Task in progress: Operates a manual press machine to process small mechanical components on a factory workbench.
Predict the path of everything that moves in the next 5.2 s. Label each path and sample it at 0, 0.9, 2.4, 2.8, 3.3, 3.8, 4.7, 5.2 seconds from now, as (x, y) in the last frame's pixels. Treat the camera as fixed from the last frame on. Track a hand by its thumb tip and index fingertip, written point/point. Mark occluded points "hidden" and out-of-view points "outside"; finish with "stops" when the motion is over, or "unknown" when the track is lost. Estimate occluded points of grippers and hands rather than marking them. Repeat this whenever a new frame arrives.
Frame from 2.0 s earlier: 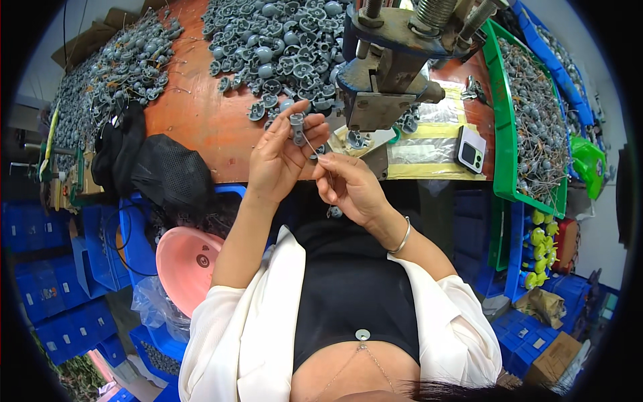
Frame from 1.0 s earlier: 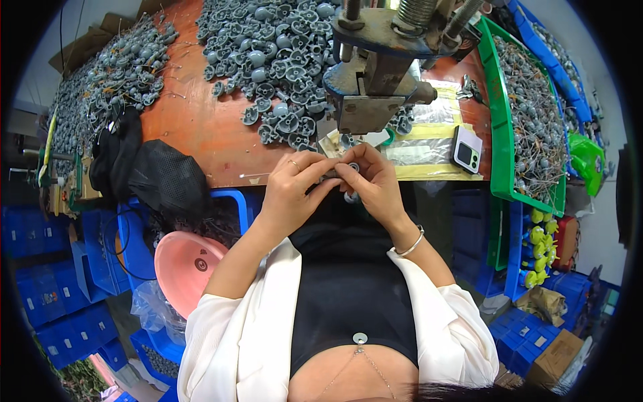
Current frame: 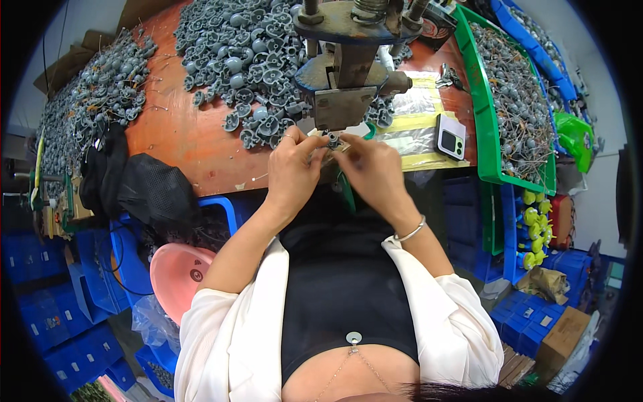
press lever with red ball knob: hidden (467, 99) (365, 4) stops
heap of grey plastic shells: (244, 62) (244, 62) (281, 37) (292, 36) (311, 58) (300, 46) (270, 47) (264, 47)
left hand: (320, 151)/(324, 141) (316, 160)/(315, 163) (204, 48)/(194, 40) (178, 19)/(181, 16) (192, 6)/(194, 3) (216, 4)/(225, 1) (281, 1)/outside (241, 14)/(245, 5)
right hand: (346, 148)/(349, 132) (486, 146)/(489, 134) (352, 180)/(363, 163) (342, 213)/(321, 201) (341, 232)/(324, 214) (334, 220)/(314, 202) (315, 199)/(312, 196) (317, 199)/(311, 195)

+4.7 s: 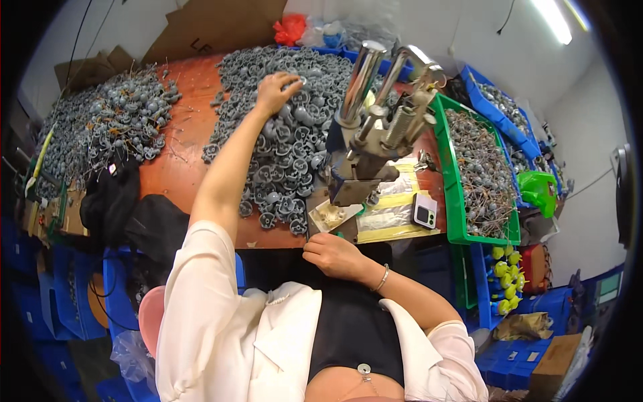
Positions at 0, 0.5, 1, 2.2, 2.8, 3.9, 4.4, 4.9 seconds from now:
heap of grey plastic shells: (281, 126) (279, 126) (273, 140) (275, 135) (274, 121) (274, 143) stops
grey plastic shell: hidden hidden hidden hidden hidden (218, 148) (313, 218) (335, 214)
left hand: (300, 87)/(297, 79) (269, 93)/(272, 85) (219, 105)/(221, 103) (274, 101)/(271, 92) (291, 159)/(293, 136) (222, 148)/(213, 137) (304, 233)/(301, 226) (324, 228)/(318, 221)
right hand: (315, 262)/(313, 259) (317, 261)/(312, 258) (316, 268)/(308, 260) (298, 257)/(295, 252) (271, 228)/(252, 223) (378, 255)/(379, 245) (486, 155)/(486, 154) (528, 121)/(523, 120)

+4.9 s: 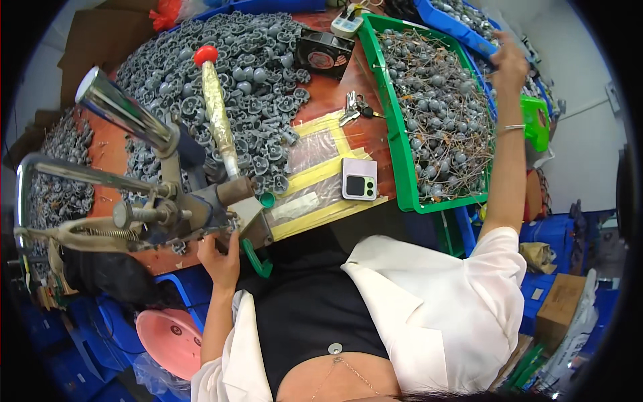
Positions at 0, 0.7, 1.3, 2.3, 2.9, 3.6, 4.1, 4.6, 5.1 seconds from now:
grey ball part with wire lead: hidden (476, 225) (269, 306) (216, 269) (218, 273) (220, 277) (221, 280) (222, 283) (231, 308)
grey plastic shell: hidden hidden (143, 216) (156, 238) (161, 257) (177, 268) (169, 268) (179, 266) (221, 267)
left hand: (234, 233)/(224, 228) (235, 226)/(225, 215) (149, 212)/(142, 203) (161, 240)/(155, 227) (176, 257)/(164, 245) (186, 265)/(175, 255) (176, 269)/(158, 252) (186, 269)/(176, 252) (195, 283)/(188, 277)
right hand: (503, 36)/(495, 35) (560, 136)/(554, 124) (277, 296)/(276, 303) (188, 249)/(200, 260) (201, 260)/(218, 264) (203, 271)/(217, 278) (200, 276)/(213, 282) (201, 273)/(208, 278) (221, 251)/(217, 256)

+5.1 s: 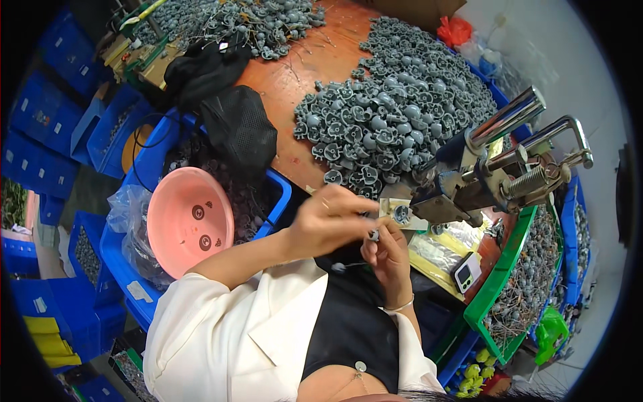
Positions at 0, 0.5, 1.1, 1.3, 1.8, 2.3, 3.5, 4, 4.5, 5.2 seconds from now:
press lever with red ball knob: (495, 147) hidden hidden hidden hidden (496, 261) hidden hidden hidden hidden
grey ball part with wire lead: (339, 268) (356, 259) (373, 250) (372, 247) (373, 244) (378, 244) hidden hidden hidden hidden
grey plastic shell: (373, 235) (382, 237) (400, 219) (401, 218) (401, 214) (394, 213) hidden hidden hidden hidden
grey plastic shell: hidden hidden hidden hidden hidden hidden (330, 178) (335, 175) (398, 214) (407, 216)
grey ball part with wire lead: hidden hidden hidden hidden hidden hidden hidden (531, 361) (437, 282) (402, 313)
left hand: (359, 226)/(364, 217) (370, 244)/(377, 228) (389, 220)/(393, 212) (389, 218)/(393, 213) (387, 214)/(389, 209) (376, 220)/(372, 218) (324, 186)/(323, 175) (335, 189)/(337, 172) (402, 224)/(401, 208) (392, 135)/(398, 125)
right hand: (384, 225)/(375, 225) (378, 235)/(379, 230) (393, 227)/(397, 230) (394, 231)/(397, 232) (519, 174)/(514, 162) (487, 259)/(502, 251) (589, 280)/(590, 274) (583, 296)/(579, 294) (493, 321)/(479, 328) (397, 286)/(391, 282)

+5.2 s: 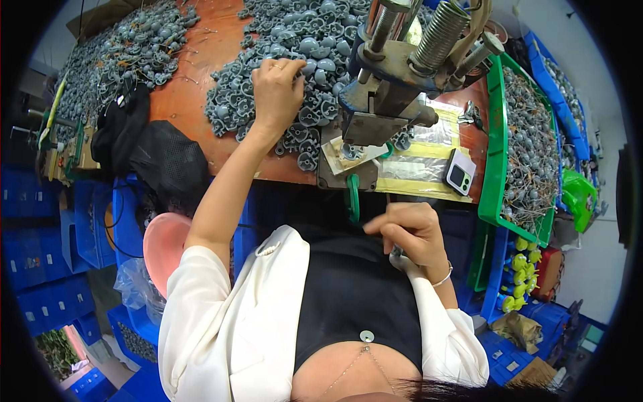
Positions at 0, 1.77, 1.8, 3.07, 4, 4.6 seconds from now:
press lever with red ball knob: hidden hidden hidden (428, 86) (427, 218) (453, 54)
grey ball part with wire lead: (398, 255) (371, 184) (370, 182) (364, 191) (360, 186) hidden
grey plastic shell: (299, 72) (385, 164) (383, 166) (351, 152) (342, 151) hidden
left hand: (303, 79)/(302, 66) (320, 180)/(325, 159) (305, 168)/(307, 145) (341, 160)/(341, 150) (327, 159)/(328, 148) (116, 82)/(129, 73)
right hand: (379, 230)/(370, 228) (375, 170)/(370, 174) (375, 169)/(372, 171) (424, 75)/(415, 74) (383, 242)/(413, 236) (523, 122)/(524, 116)

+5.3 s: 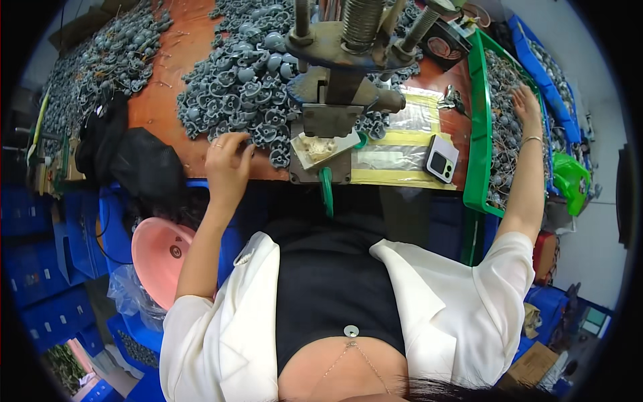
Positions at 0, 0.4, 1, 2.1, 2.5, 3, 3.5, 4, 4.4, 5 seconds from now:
grey plastic shell: (244, 147) (266, 139) (286, 140) (320, 144) (320, 144) (320, 144) (320, 144) (320, 144) hidden hidden
grey ball part with wire lead: hidden hidden hidden (376, 216) (354, 222) (332, 211) (335, 193) (338, 174) (323, 178) (324, 183)
grey plastic shell: hidden hidden hidden (251, 70) (257, 76) (291, 146) (316, 169) (350, 155) (318, 149) (321, 143)
left hand: (251, 147)/(246, 136) (262, 141)/(258, 129) (274, 148)/(277, 128) (261, 72)/(253, 64) (264, 87)/(258, 78) (292, 153)/(292, 135) (312, 177)/(314, 160) (256, 147)/(251, 132) (310, 162)/(307, 147) (313, 153)/(311, 142)
right hand: (518, 82)/(519, 82) (510, 83)/(512, 79) (559, 111)/(558, 106) (419, 234)/(416, 226) (352, 197)/(345, 195) (328, 176)/(336, 185) (324, 178)/(332, 189) (346, 155)/(347, 154) (324, 161)/(329, 154) (378, 115)/(376, 113)

